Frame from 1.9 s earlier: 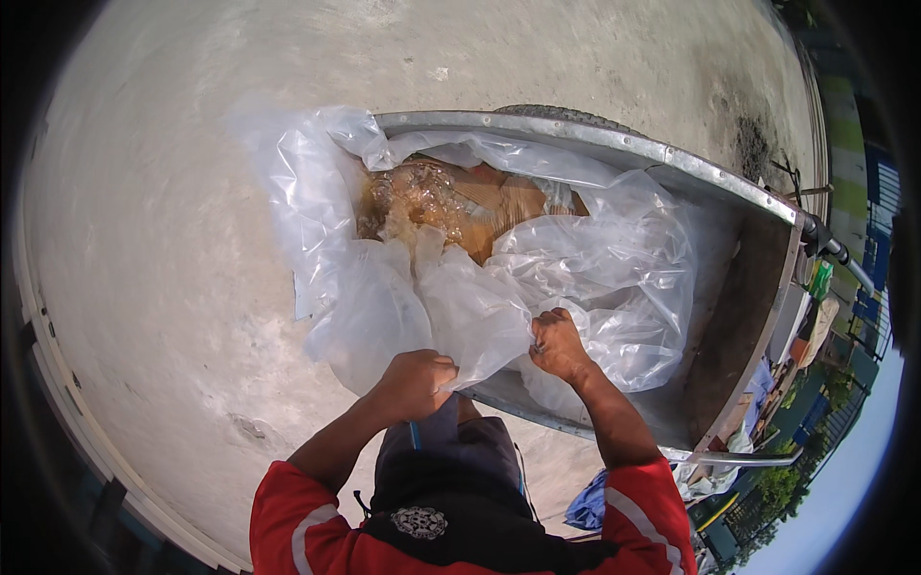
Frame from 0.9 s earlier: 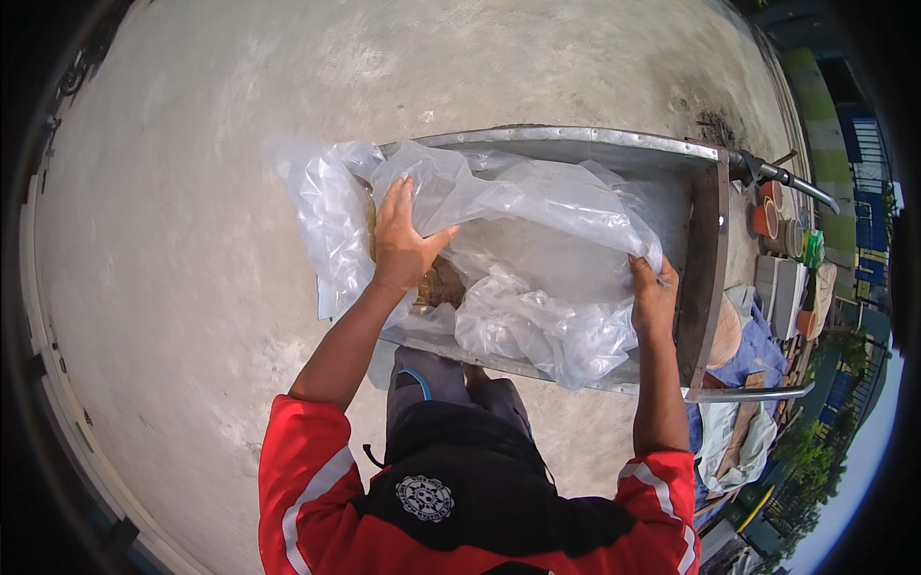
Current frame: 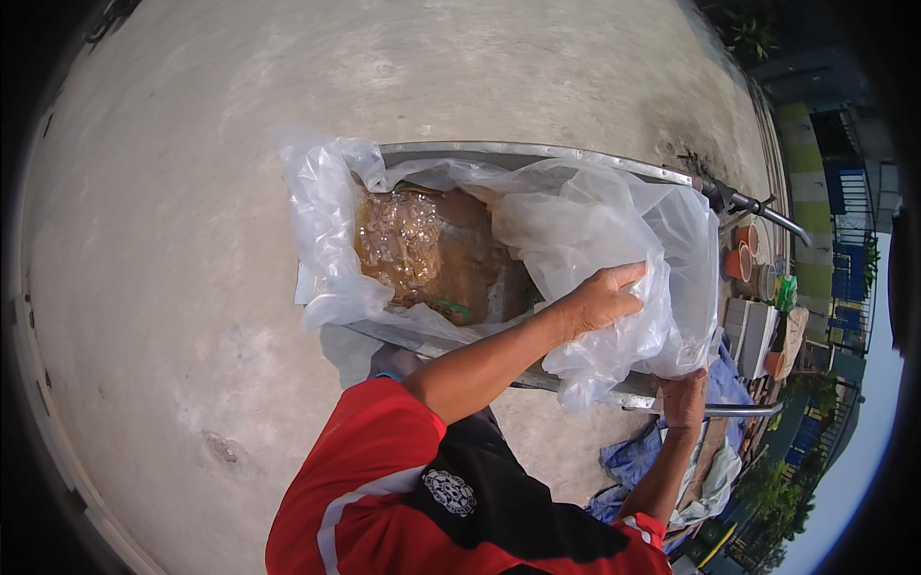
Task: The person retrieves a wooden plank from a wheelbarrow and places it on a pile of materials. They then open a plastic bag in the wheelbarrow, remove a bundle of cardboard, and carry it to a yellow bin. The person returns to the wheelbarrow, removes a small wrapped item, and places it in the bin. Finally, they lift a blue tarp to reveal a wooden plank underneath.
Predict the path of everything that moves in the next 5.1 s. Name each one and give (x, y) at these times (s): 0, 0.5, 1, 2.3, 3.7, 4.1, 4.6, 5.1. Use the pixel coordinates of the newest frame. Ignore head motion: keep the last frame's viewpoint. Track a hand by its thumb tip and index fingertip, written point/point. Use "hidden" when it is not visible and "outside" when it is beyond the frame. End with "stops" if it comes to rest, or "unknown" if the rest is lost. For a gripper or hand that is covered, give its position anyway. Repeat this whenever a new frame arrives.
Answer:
clear plastic sheet: (554, 252) (542, 262) (583, 295) (660, 247) (527, 321) stops
bundle of wet cardboard: (439, 256) (439, 256) (439, 256) (439, 256) (439, 256) (439, 256) (486, 189) (474, 197)
left hand: (645, 308)/(658, 275) (599, 334)/(614, 298) (428, 402)/(444, 371) (832, 211)/(825, 193) (445, 302)/(435, 292) (459, 288)/(451, 285) (462, 270)/(456, 275) (438, 267)/(422, 269)
right hand: (702, 367)/(691, 337) (634, 368)/(646, 329) (827, 362)/(819, 340) (803, 490)/(821, 419) (654, 327)/(660, 302) (572, 290)/(598, 292) (466, 291)/(471, 282) (521, 262)/(540, 272)

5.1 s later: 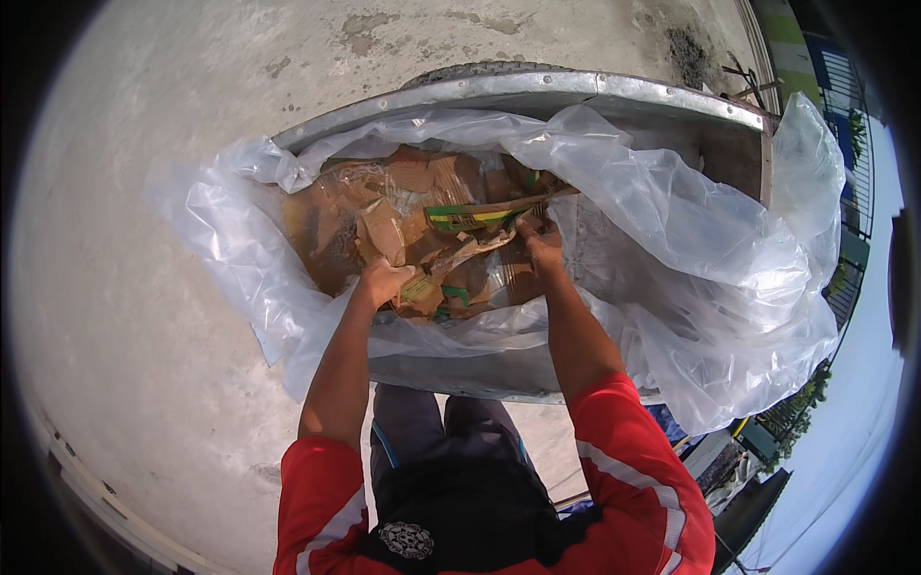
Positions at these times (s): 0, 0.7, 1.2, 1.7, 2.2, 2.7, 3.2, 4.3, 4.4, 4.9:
bundle of wet cardboard: (439, 233) (424, 234) (401, 236) (396, 238) (395, 246) (388, 244) (402, 261) (407, 263) (412, 267) (414, 279)
left hand: (414, 269)/(394, 269) (412, 273)/(388, 263) (347, 259)/(343, 252) (339, 245)/(325, 239) (381, 256)/(382, 255) (378, 242)/(380, 242) (378, 265)/(372, 265) (360, 186)/(345, 163) (365, 184)/(348, 161) (372, 262)/(366, 263)
right hand: (519, 222)/(543, 222) (471, 267)/(478, 260) (458, 236)/(471, 228) (429, 237)/(440, 225) (408, 233)/(417, 215) (409, 242)/(404, 235) (462, 294)/(472, 282) (429, 280)/(439, 259) stops

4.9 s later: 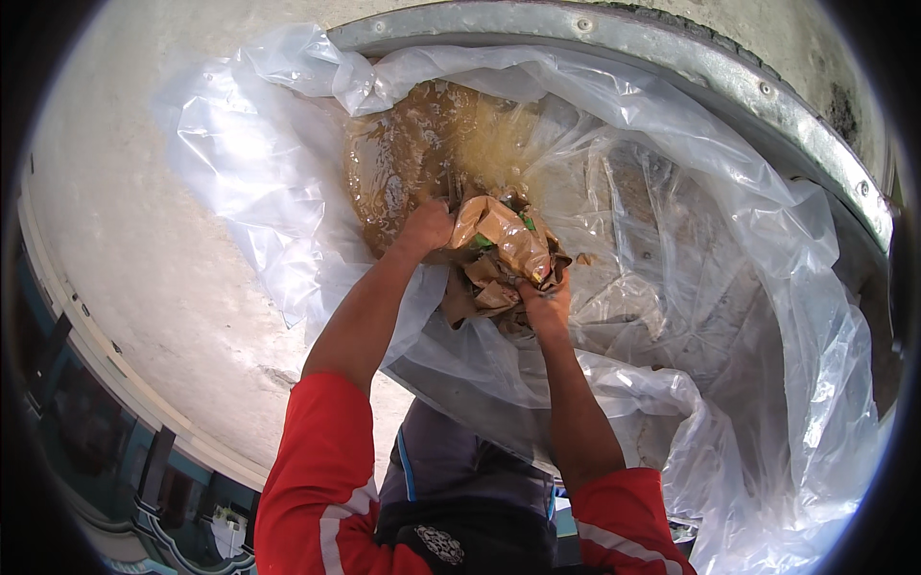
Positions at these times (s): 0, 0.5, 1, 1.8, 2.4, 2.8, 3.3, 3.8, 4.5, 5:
bundle of wet cardboard: (501, 256) (505, 258) (505, 261) (607, 314) (650, 277) (647, 276) (645, 277) (644, 272) (632, 274) (635, 281)
left hand: (455, 221)/(447, 216) (450, 185)/(410, 146) (455, 206)/(440, 203) (583, 316)/(591, 299) (560, 251)/(546, 213) (473, 232)/(471, 220) (457, 109)/(445, 96) (498, 250)/(477, 228) (551, 291)/(558, 273) (610, 282)/(602, 258)
right hand: (521, 279)/(545, 257) (522, 280)/(549, 262) (527, 280)/(556, 267) (611, 360)/(631, 327) (620, 301)/(685, 299) (620, 303)/(683, 296) (619, 307)/(677, 295) (616, 305)/(670, 295) (610, 304)/(670, 293) (670, 291)/(689, 282)

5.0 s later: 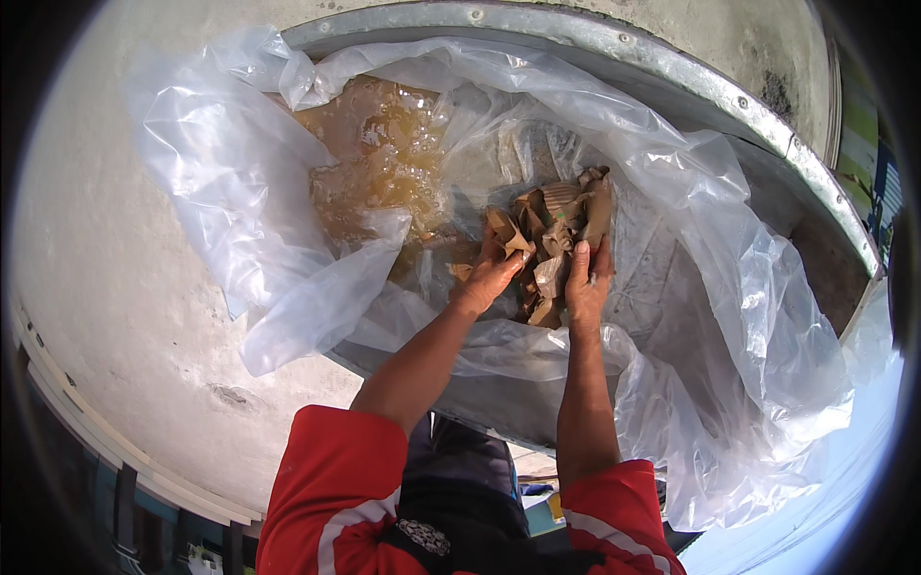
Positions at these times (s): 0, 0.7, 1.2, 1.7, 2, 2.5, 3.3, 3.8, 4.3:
bundle of wet cardboard: (551, 244) (629, 318) (621, 549) outside outside outside outside (606, 566) (540, 559)
left hand: (527, 247)/(518, 228) (571, 303)/(640, 301) (581, 548)/(638, 445) outside outside outside/(147, 552) outside/(658, 553) outside/(618, 559) (534, 567)/(552, 555)
right hand: (584, 247)/(606, 240) (693, 350)/(668, 304) outside/(720, 536) unknown

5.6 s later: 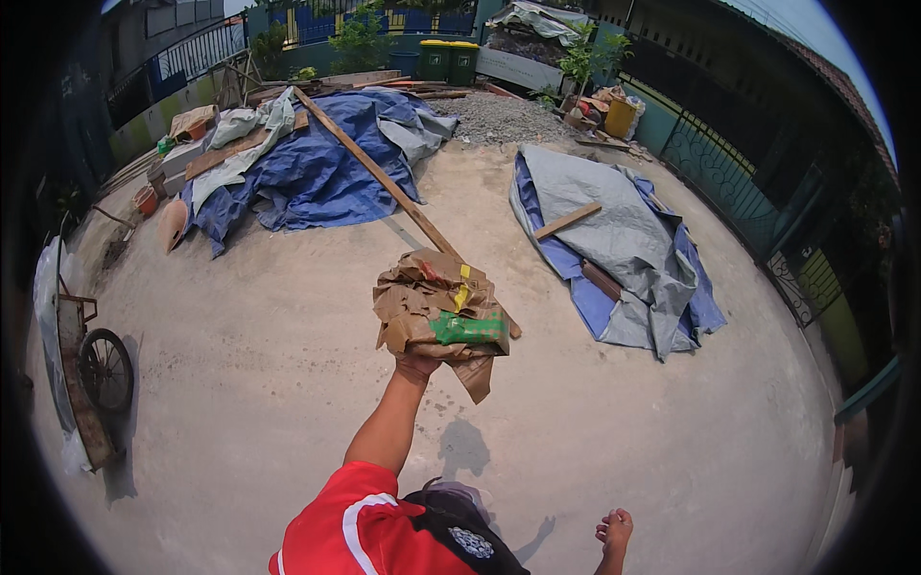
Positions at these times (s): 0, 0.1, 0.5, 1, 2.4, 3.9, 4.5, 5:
bundle of wet cardboard: (442, 313) (465, 325) (591, 334) (718, 309) (756, 262) (716, 179) (698, 151) (688, 140)
left hand: (404, 311)/(431, 297) (428, 327)/(452, 313) (576, 335)/(582, 319) (720, 309)/(714, 297) (759, 263)/(755, 257) (718, 181)/(715, 177) (694, 150)/(692, 149) (685, 138)/(684, 139)
right hand: (612, 512)/(616, 511) (595, 543)/(596, 543) outside (755, 435)/(753, 438) (778, 353)/(777, 356) (738, 242)/(738, 245) (708, 149)/(699, 151) (694, 139)/(690, 140)

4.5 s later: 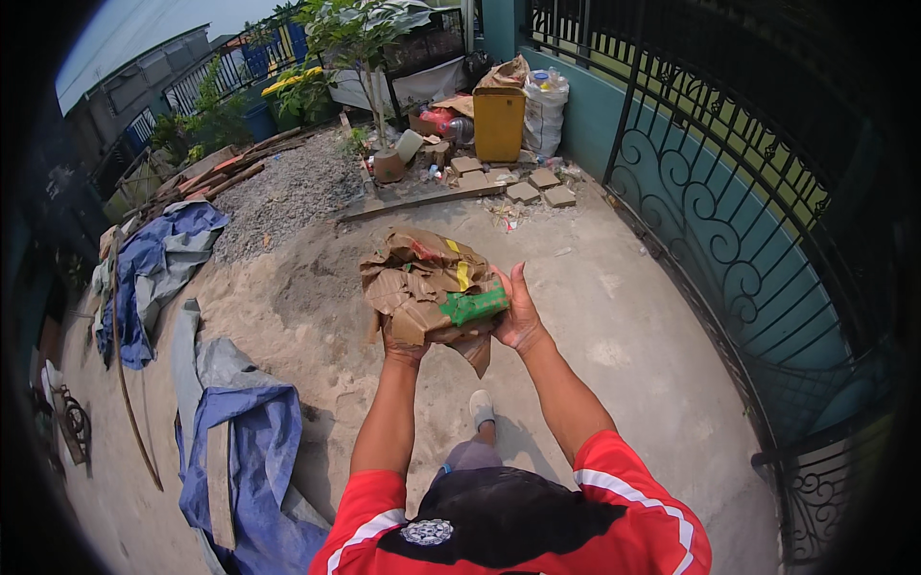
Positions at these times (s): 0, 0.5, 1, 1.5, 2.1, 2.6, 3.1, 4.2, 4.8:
bundle of wet cardboard: (432, 292) (528, 186) (558, 160) (576, 157) (520, 149) (507, 139) (516, 141) (544, 139) (538, 104)
left hand: (381, 301)/(409, 283) (516, 181)/(523, 184) (555, 160)/(549, 151) (562, 141)/(564, 136) (503, 114)/(509, 110) (499, 104)/(503, 101) (510, 112)/(512, 112) (406, 164)/(400, 173) (394, 138)/(392, 144)
right hand: (527, 266)/(481, 272) (549, 181)/(544, 182) (569, 165)/(560, 164) (596, 178)/(590, 175) (536, 170)/(536, 170) (519, 157)/(519, 157) (531, 162)/(522, 160) (550, 144)/(543, 144) (539, 106)/(536, 106)

